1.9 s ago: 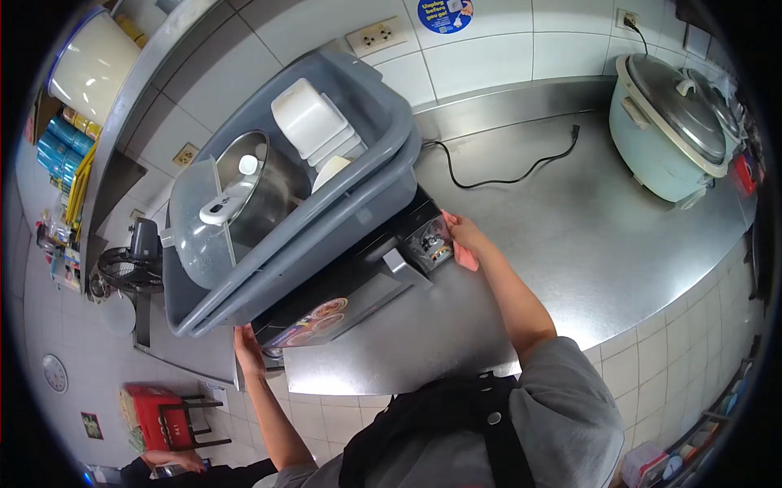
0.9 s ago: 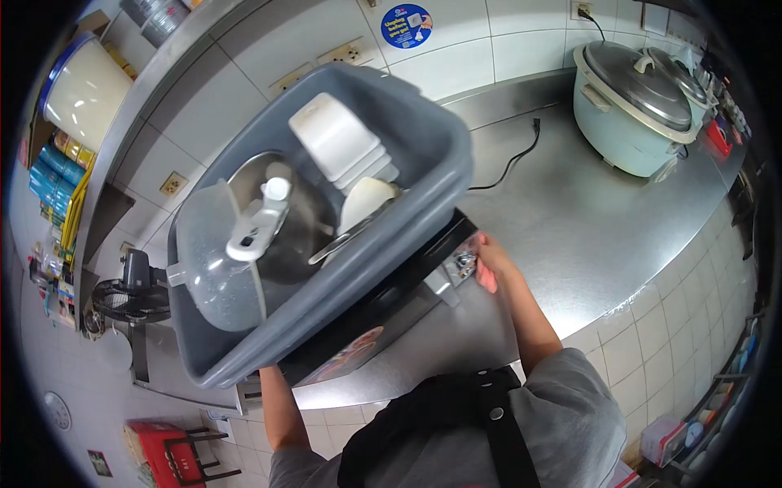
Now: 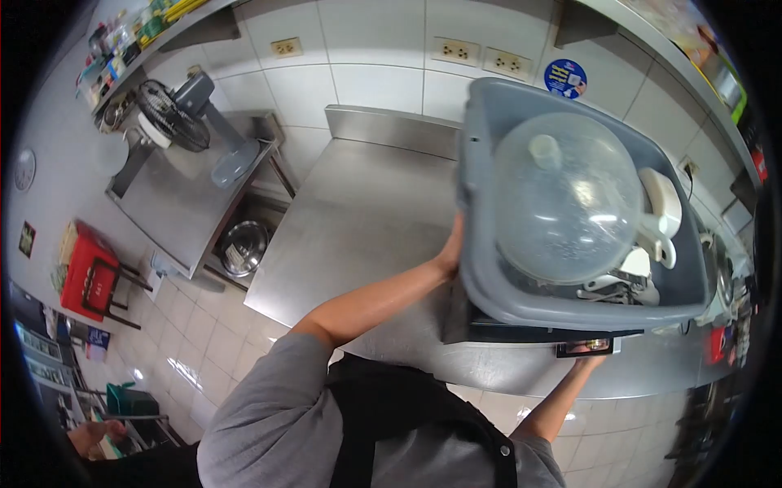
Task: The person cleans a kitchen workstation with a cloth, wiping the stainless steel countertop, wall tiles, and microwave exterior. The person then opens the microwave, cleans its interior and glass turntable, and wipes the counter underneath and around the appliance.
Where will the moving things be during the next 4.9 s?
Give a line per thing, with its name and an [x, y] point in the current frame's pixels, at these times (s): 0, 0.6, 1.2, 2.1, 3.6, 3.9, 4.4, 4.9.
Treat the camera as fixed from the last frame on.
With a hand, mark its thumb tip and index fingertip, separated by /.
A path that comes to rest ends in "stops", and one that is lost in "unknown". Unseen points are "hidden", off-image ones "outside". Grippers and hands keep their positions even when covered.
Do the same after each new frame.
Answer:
black microwave oven: [519, 327] [522, 273] stops
stacked gray tubs of kitchenware: [574, 207] [598, 214] stops
pink cleaning cloth: [577, 344] [593, 369] [445, 267] [374, 288] [342, 139] [492, 194] [306, 146] [421, 202]
left hand: [471, 221]/[476, 218] [475, 220]/[474, 206] [253, 266]/[256, 261] [248, 253]/[251, 245] [281, 236]/[276, 233] stops
right hand: [611, 332]/[607, 321] [600, 357]/[600, 355] [433, 274]/[453, 259] [368, 308]/[373, 302] [346, 141]/[345, 139] [478, 185]/[483, 181] [314, 134]/[308, 135] [413, 198]/[418, 189]

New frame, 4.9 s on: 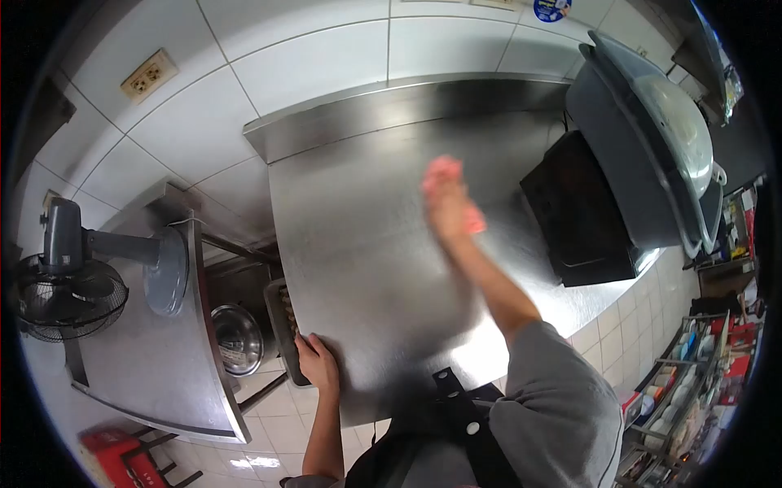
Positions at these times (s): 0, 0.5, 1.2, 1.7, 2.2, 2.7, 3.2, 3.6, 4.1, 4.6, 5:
pink cleaning cloth: [448, 189] [325, 318] [376, 6] [376, 22] [354, 76] [459, 79] [397, 74] [387, 77] [363, 85] [366, 86] [334, 62]
left hand: [311, 333]/[299, 332] [264, 363]/[273, 348] [288, 286]/[289, 292] stops
right hand: [437, 189]/[432, 174] [329, 303]/[311, 280] [382, 12]/[387, 7] [371, 45]/[365, 39] [350, 72]/[342, 77] [444, 64]/[444, 66] [383, 75]/[382, 72] [380, 83]/[383, 77] [360, 86]/[358, 84] [376, 83]/[372, 82] [328, 53]/[325, 55]

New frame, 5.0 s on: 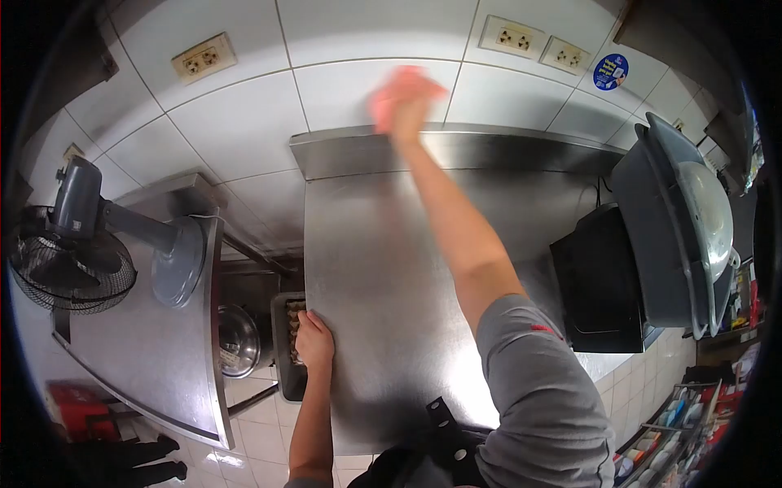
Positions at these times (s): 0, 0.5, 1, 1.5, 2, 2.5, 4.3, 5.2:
pink cleaning cloth: [402, 95] [454, 110] [445, 119] [417, 105] [441, 129] [421, 121] outside [288, 28]
right hand: [397, 84]/[394, 85] [458, 74]/[457, 75] [444, 104]/[445, 102] [423, 105]/[419, 100] [439, 115]/[438, 111] [422, 102]/[432, 100] outside [286, 52]/[274, 45]

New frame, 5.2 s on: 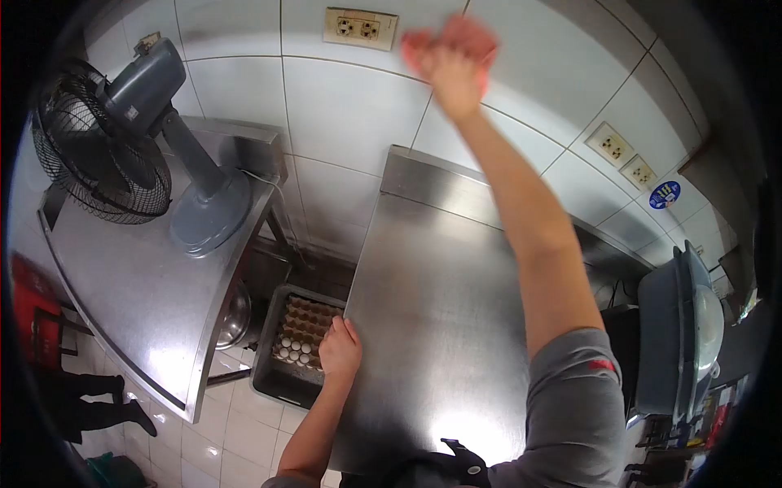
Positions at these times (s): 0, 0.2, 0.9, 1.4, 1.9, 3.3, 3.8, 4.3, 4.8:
pink cleaning cloth: [452, 49] [425, 136] [497, 7] [452, 48] [419, 127] [413, 81] [612, 239] [547, 164] [582, 212]
right hand: [440, 69]/[431, 56] [419, 146]/[412, 145] outside [436, 60]/[429, 41] [415, 140]/[406, 136] [394, 101]/[390, 86] [609, 213]/[606, 219] [552, 162]/[554, 158] [585, 203]/[596, 194]

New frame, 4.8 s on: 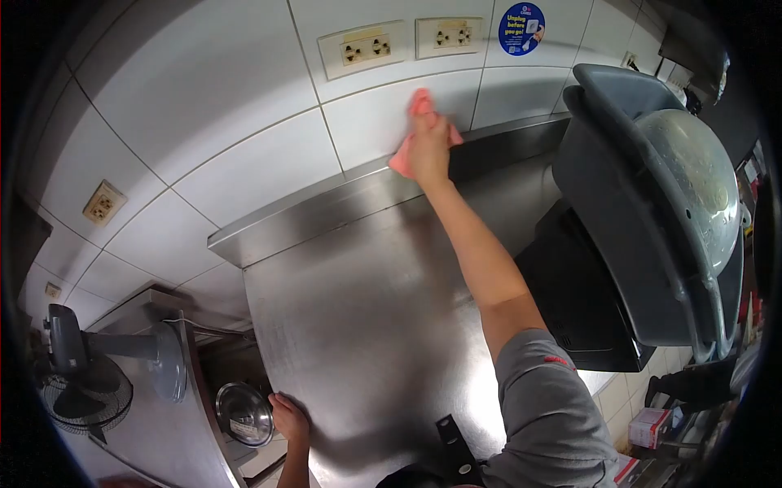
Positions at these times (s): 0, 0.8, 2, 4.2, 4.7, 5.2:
pink cleaning cloth: [422, 137] [371, 152] [373, 130] outside outside outside
right hand: [417, 125]/[423, 103] [375, 130]/[403, 107] [378, 109]/[381, 72] outside unknown

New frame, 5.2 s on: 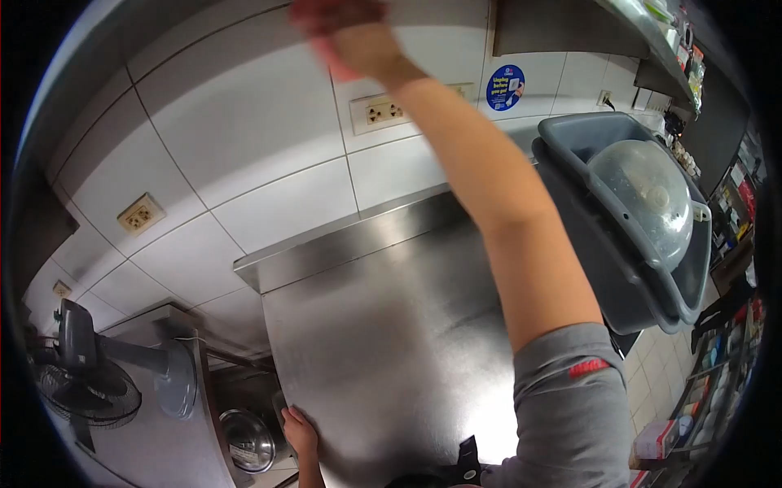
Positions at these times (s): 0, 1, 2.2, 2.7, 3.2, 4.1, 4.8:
pink cleaning cloth: [332, 30] [424, 164] [427, 256] [492, 249] [353, 287] [443, 259] [416, 283]
right hand: [320, 31]/[310, 19] [415, 165]/[426, 162] [447, 237]/[435, 233] [432, 262]/[430, 249] [375, 266]/[365, 258] [409, 257]/[410, 252] [403, 284]/[399, 274]

